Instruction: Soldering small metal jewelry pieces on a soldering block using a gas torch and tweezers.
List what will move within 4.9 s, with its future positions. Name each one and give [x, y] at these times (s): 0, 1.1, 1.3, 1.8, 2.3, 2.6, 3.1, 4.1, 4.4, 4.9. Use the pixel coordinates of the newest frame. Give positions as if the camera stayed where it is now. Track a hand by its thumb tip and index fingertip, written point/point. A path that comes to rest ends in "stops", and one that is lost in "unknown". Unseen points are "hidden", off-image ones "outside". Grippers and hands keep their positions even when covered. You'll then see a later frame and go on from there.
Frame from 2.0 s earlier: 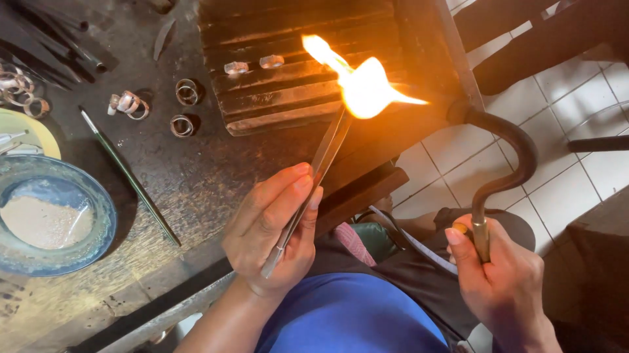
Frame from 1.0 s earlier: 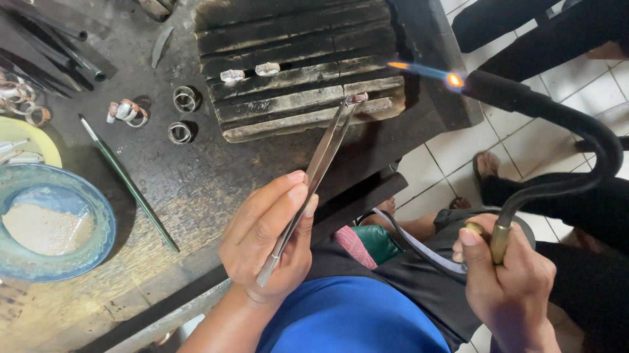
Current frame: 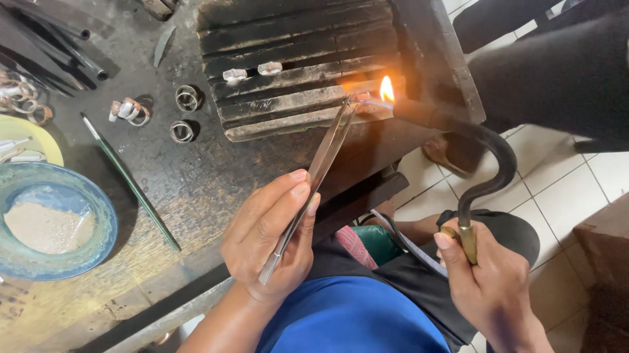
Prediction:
gas torch with curved black neck: [502, 152] [577, 153] [520, 157] [524, 159] [535, 159] [526, 161] [529, 163] [527, 164] [528, 164] [533, 164]
right hand: [448, 239]/[449, 235] [460, 242]/[461, 235] [453, 245]/[454, 238] [454, 246]/[456, 241] [457, 247]/[462, 239] stops

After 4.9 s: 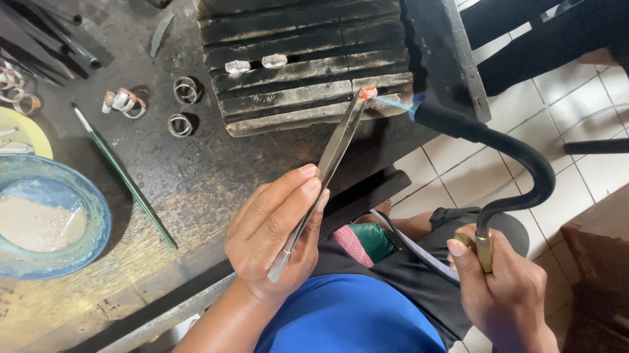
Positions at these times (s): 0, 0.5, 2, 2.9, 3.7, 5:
gas torch with curved black neck: [538, 164] [533, 163] [531, 163] [533, 163] [536, 163] [560, 149]

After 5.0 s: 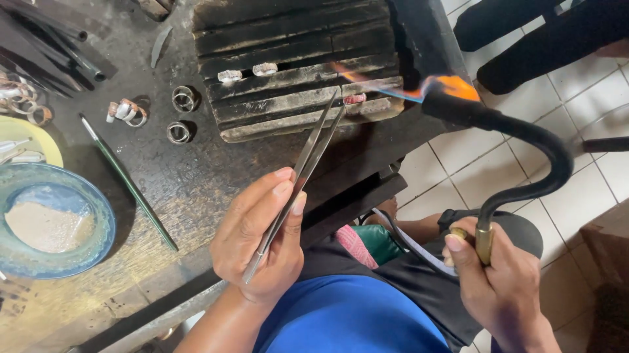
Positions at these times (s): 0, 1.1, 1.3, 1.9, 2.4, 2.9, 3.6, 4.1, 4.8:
metal tweezers: [299, 186] [301, 179] [301, 179] [305, 184] [295, 195] [270, 153] [260, 115] [254, 113] [245, 116]
gas torch with curved black neck: [555, 151] [549, 153] [544, 153] [537, 153] [548, 149] [553, 137] [559, 143] [548, 149] [568, 144]
left hand: [298, 196]/[287, 189] [304, 187]/[297, 179] [303, 186]/[295, 179] [305, 187]/[300, 182] [295, 200]/[286, 189] [304, 144]/[304, 132] [285, 111]/[286, 107] [282, 114]/[279, 109] [276, 116]/[272, 111]

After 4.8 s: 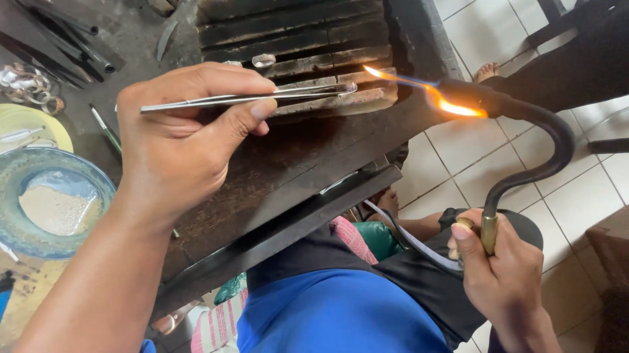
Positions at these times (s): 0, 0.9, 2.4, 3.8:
metal tweezers: [246, 98] [257, 98] [306, 166] [314, 166]
gas torch with curved black neck: [560, 132] [558, 134] [510, 135] [535, 135]
left hand: [274, 98]/[271, 93] [280, 99]/[280, 93] [309, 175]/[300, 161] [319, 172]/[307, 164]
right hand: [462, 226]/[459, 226] [459, 227]/[458, 226] [447, 226]/[448, 223] [453, 225]/[456, 223]

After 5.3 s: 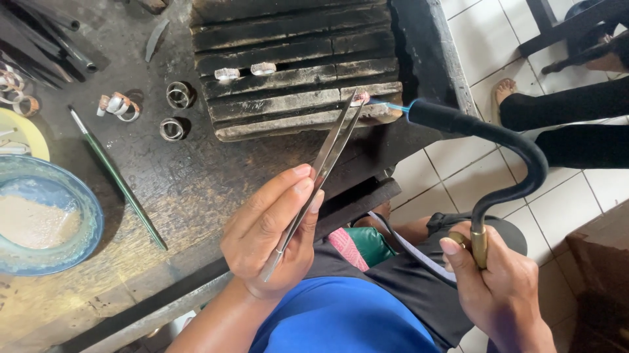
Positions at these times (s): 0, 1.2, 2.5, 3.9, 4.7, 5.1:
metal tweezers: [313, 188] [309, 188] [287, 185] [307, 187] stops
gas torch with curved black neck: [532, 157] [532, 156] [531, 165] [535, 161] [543, 152] [558, 153]
left hand: [318, 195]/[308, 187] [315, 196]/[306, 188] [290, 194]/[277, 183] [312, 196]/[302, 188] stops
right hand: [451, 244]/[456, 242] [452, 245]/[456, 242] [449, 247]/[453, 242] [453, 245]/[457, 241] [469, 242]/[470, 239] [500, 244]/[509, 233]

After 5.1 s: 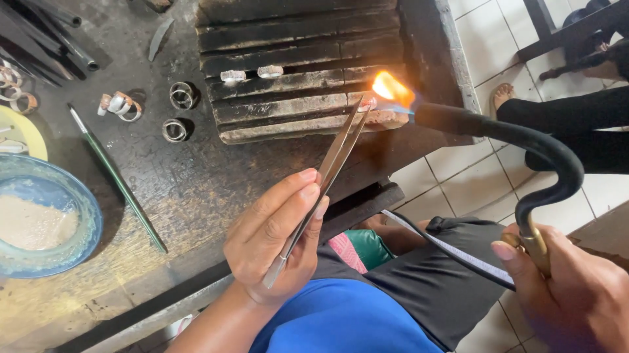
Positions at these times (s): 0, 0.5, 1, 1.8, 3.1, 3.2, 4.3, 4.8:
gas torch with curved black neck: [565, 160] [559, 159] [577, 158] [553, 157] [553, 159] [549, 161] [556, 160] [556, 162]
right hand: [506, 249]/[514, 238] [500, 249]/[506, 233] [500, 253]/[506, 240] [478, 251]/[478, 251] [469, 256]/[470, 249] stops

